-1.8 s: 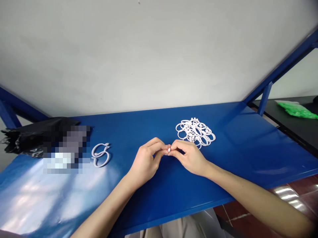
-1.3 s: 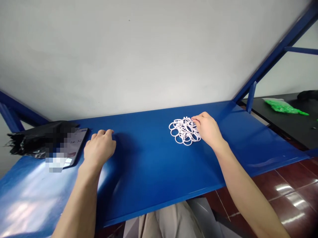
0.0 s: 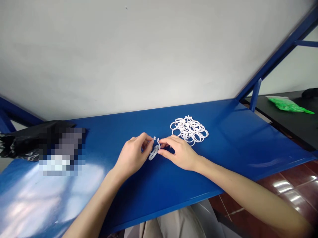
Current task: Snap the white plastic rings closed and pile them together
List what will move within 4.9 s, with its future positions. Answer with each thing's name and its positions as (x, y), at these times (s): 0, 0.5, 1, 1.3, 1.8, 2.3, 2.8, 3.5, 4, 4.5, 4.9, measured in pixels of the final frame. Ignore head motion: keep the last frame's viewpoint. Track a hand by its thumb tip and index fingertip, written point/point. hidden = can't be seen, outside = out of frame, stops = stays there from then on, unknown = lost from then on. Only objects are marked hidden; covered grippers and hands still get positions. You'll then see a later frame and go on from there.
white plastic snap ring: (154, 153) (158, 151) (161, 146) (161, 145) (162, 141) (164, 141) (161, 145) hidden hidden hidden hidden
white plastic snap ring: (154, 145) (156, 143) (157, 144) (152, 141) (142, 140) (143, 141) (143, 141) (145, 141) (148, 145) (161, 145) (162, 146)
left hand: (152, 141)/(151, 143) (154, 138)/(151, 140) (158, 141)/(155, 141) (150, 138)/(148, 139) (148, 136)/(147, 135) (160, 143)/(160, 144) (159, 142)/(163, 143) (148, 139)/(147, 133) (143, 141)/(143, 144) (157, 142)/(154, 146) (159, 141)/(160, 145)
right hand: (158, 151)/(158, 144) (157, 156)/(159, 142) (163, 146)/(160, 135) (165, 147)/(159, 137) (168, 138)/(164, 131) (166, 140)/(163, 133) (166, 143)/(160, 143) (187, 121)/(183, 120) (191, 120)/(190, 119) (162, 148)/(161, 141) (165, 144)/(159, 140)

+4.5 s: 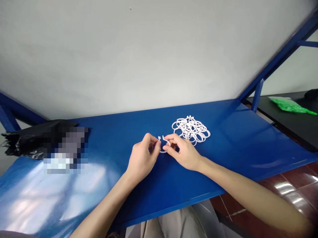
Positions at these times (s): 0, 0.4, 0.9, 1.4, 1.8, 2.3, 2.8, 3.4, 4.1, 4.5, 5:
left hand: (159, 142)/(156, 145) (161, 141)/(162, 145) (164, 146)/(163, 152) (157, 140)/(154, 134) (157, 142)/(153, 133) (158, 142)/(150, 132) stops
right hand: (164, 148)/(163, 140) (167, 144)/(161, 140) (167, 146)/(159, 146) (191, 119)/(188, 115) (193, 118)/(193, 118) (185, 121)/(184, 118) (160, 159)/(157, 147) (161, 159)/(157, 148) (161, 159)/(157, 147) (162, 159)/(157, 147) (176, 134)/(175, 130)

